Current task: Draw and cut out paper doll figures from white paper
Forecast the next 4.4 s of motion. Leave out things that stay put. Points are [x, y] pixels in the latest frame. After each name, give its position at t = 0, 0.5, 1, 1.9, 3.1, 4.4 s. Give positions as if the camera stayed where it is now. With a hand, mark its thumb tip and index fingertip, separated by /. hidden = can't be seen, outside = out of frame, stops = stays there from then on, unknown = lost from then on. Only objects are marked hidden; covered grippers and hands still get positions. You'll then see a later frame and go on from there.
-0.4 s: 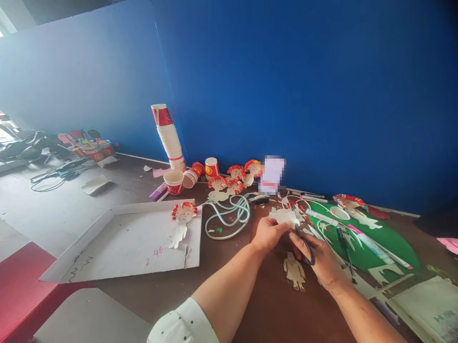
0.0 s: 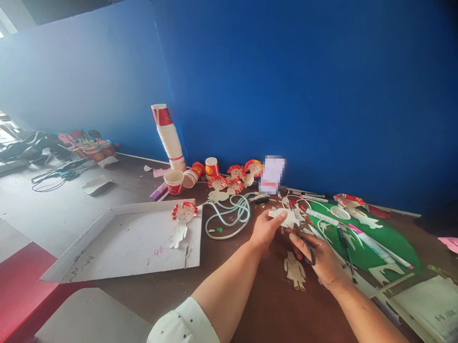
white paper doll cutout: [286, 217] [293, 221] [296, 222] stops
left hand: [287, 214]/[285, 217] [292, 219]/[283, 224] [299, 228]/[289, 230] [293, 219]/[285, 226] [292, 220]/[285, 225] [294, 223]/[288, 224]
right hand: [291, 238]/[291, 244] [296, 235]/[301, 251] [295, 235]/[303, 254] [292, 239]/[298, 253] [290, 239]/[295, 248] unknown

